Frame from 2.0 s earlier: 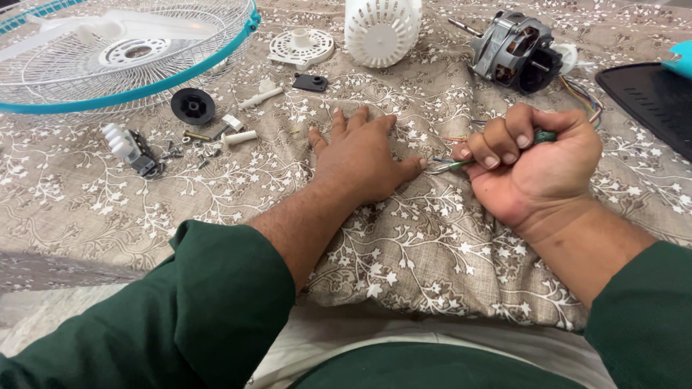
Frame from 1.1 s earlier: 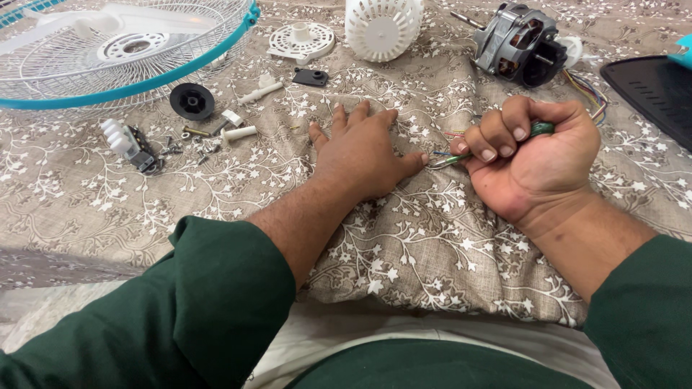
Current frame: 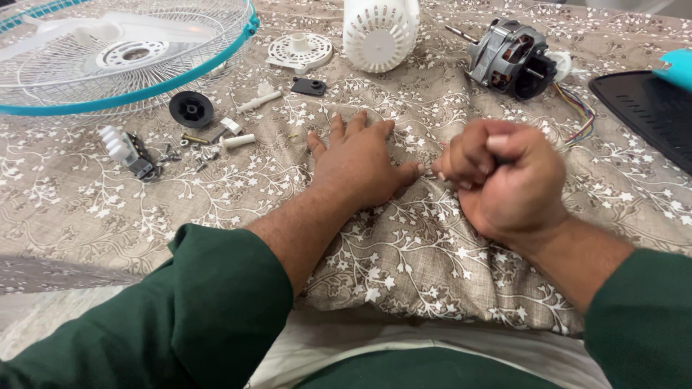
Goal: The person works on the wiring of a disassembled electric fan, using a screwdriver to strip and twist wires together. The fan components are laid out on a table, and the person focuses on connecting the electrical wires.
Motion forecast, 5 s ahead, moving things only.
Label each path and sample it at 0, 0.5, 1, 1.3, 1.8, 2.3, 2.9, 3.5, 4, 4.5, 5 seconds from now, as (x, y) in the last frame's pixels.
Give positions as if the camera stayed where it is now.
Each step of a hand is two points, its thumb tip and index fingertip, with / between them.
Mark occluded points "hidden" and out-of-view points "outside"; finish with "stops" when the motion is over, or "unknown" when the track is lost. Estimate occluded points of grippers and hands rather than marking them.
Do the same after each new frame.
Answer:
green-handled screwdriver: (467, 164) (487, 155) (485, 147) (484, 148) (486, 152) (484, 151) (476, 140) (447, 136) (455, 145) (466, 157) (466, 171)
bundle of multicolored motor wires: (573, 138) (585, 124) (586, 127) (586, 128) (586, 126) (585, 126) (573, 137) (565, 136) (547, 148) (567, 139) (561, 146)
right hand: (483, 145)/(486, 173) (510, 124)/(511, 149) (521, 92)/(517, 125) (520, 95)/(516, 128) (523, 104)/(518, 133) (523, 104)/(516, 134) (503, 86)/(504, 121) (459, 69)/(471, 98) (414, 151)/(428, 176) (469, 121)/(475, 152) (437, 181)/(441, 167)

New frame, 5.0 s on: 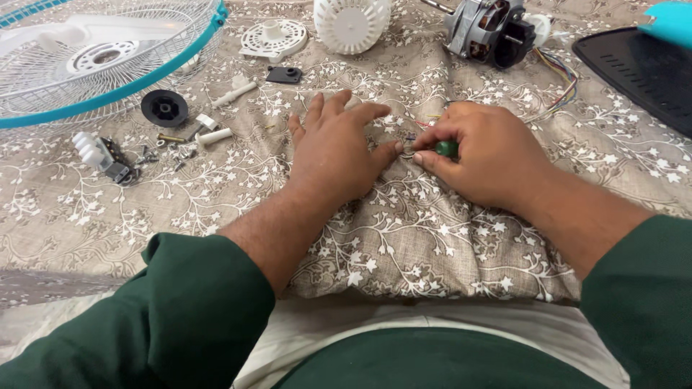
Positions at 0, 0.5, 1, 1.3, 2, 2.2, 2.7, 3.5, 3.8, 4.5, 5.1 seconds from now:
green-handled screwdriver: (447, 149) (448, 146) (439, 161) (441, 159) (453, 144) (464, 137) (472, 131) (484, 118) (483, 113) (509, 93) (451, 105)
bundle of multicolored motor wires: (538, 116) (541, 116) (533, 116) (534, 115) (533, 109) (542, 110) (549, 106) (560, 98) (561, 93) (473, 137) (540, 111)
left hand: (396, 150)/(384, 110) (402, 157)/(400, 152) (403, 152)/(394, 144) (401, 147)/(391, 144) (385, 132)/(380, 136) (382, 136)/(383, 133) (338, 109)/(311, 66) (398, 122)/(391, 120) (398, 156)/(398, 144) (400, 157)/(395, 155) (399, 160)/(396, 154)
right hand: (418, 163)/(422, 148) (424, 150)/(433, 143) (413, 158)/(417, 146) (420, 155)/(424, 153) (434, 143)/(448, 151) (437, 128)/(459, 149) (431, 118)/(446, 134) (447, 108)/(455, 109) (452, 114)/(466, 113) (446, 102)/(474, 124) (474, 38)/(462, 78)

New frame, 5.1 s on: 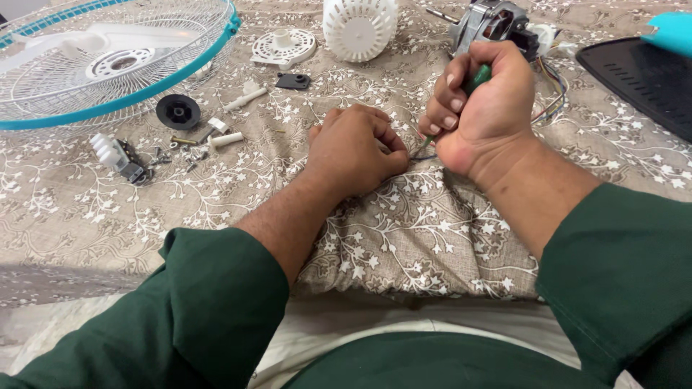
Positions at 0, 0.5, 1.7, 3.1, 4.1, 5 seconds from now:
green-handled screwdriver: (454, 110) (452, 107) (443, 112) (419, 95) (457, 117) (437, 117)
bundle of multicolored motor wires: (543, 117) (540, 117) (527, 124) (520, 123) (539, 115) (524, 125)
left hand: (402, 165)/(399, 159) (378, 124)/(375, 94) (404, 159)/(379, 100) (398, 157)/(382, 103) (401, 160)/(383, 105) (402, 163)/(385, 105)
right hand: (476, 45)/(465, 83) (467, 48)/(453, 86) (463, 52)/(460, 97) (423, 43)/(430, 84) (489, 55)/(480, 94) (449, 58)/(449, 98)

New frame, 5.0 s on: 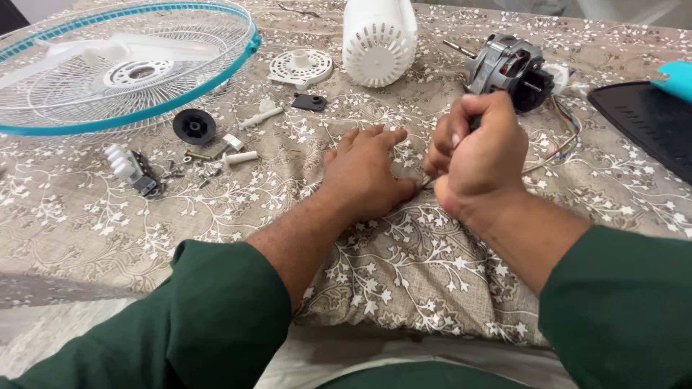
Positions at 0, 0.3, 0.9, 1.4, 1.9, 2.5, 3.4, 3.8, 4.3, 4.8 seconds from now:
bundle of multicolored motor wires: (542, 162) (542, 160) (548, 156) (544, 157) (539, 166) (539, 162) (545, 157) (542, 160) (538, 164) (552, 153)
right hand: (469, 91)/(467, 130) (468, 86)/(469, 125) (491, 80)/(485, 122) (478, 83)/(475, 124) (462, 90)/(461, 128) (473, 91)/(466, 131) (492, 88)/(485, 128) (472, 83)/(469, 123) (465, 104)/(458, 143) (499, 96)/(489, 136)

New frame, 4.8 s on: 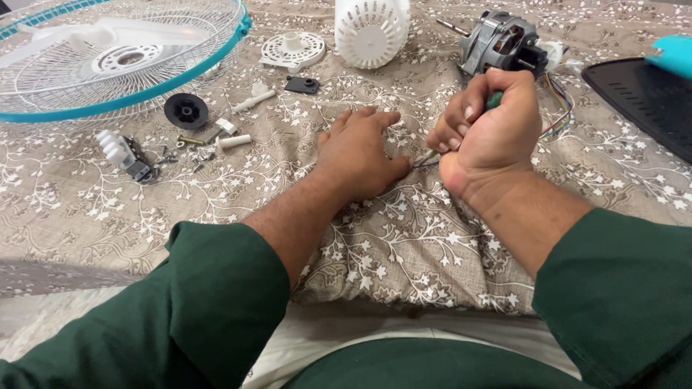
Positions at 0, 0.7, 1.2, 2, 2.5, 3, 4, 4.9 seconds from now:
green-handled screwdriver: (462, 130) (455, 126) (442, 117) (419, 139) (481, 111) (549, 81) (618, 188) (618, 188)
bundle of multicolored motor wires: (548, 132) (542, 133) (535, 138) (548, 128) (542, 132) (512, 150) (572, 143) (561, 137)
left hand: (408, 167)/(394, 115) (409, 167)/(393, 114) (409, 167)/(392, 114) (405, 166)/(390, 115) (405, 164)/(391, 114) (401, 144)/(405, 127) (443, 156)/(435, 150) (453, 152)/(436, 153)
right hand: (493, 73)/(483, 113) (483, 67)/(476, 108) (458, 59)/(456, 98) (435, 51)/(437, 78) (438, 50)/(418, 72) (516, 88)/(526, 102) (457, 161)/(457, 153) (460, 146)/(468, 160)

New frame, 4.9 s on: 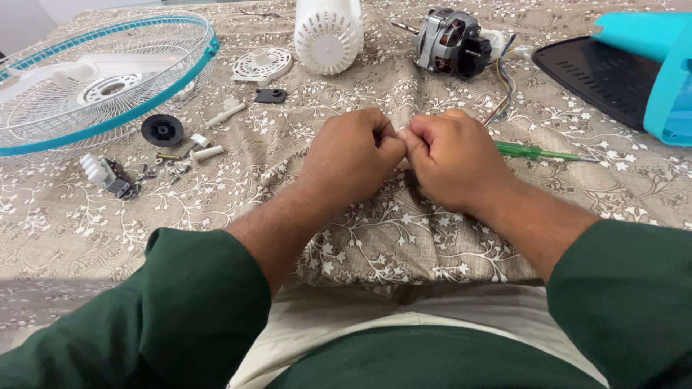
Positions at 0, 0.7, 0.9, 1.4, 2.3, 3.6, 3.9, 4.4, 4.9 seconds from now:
bundle of multicolored motor wires: (493, 117) (498, 107) (499, 109) (503, 105) (447, 129) (453, 134) (423, 147) (465, 109) (413, 144)
left hand: (397, 140)/(385, 144) (401, 138)/(388, 147) (401, 140)/(389, 146) (395, 129)/(387, 136) (307, 118)/(302, 124) (418, 119)/(419, 117) (395, 96)/(399, 104) (374, 94)/(383, 106) (384, 112)/(388, 125)
right hand: (402, 134)/(414, 147) (416, 128)/(421, 141) (418, 127)/(426, 141) (425, 104)/(439, 136) (435, 100)/(435, 105) (442, 80)/(437, 90) (415, 114)/(410, 120) (389, 152)/(381, 124) (400, 117)/(384, 80)

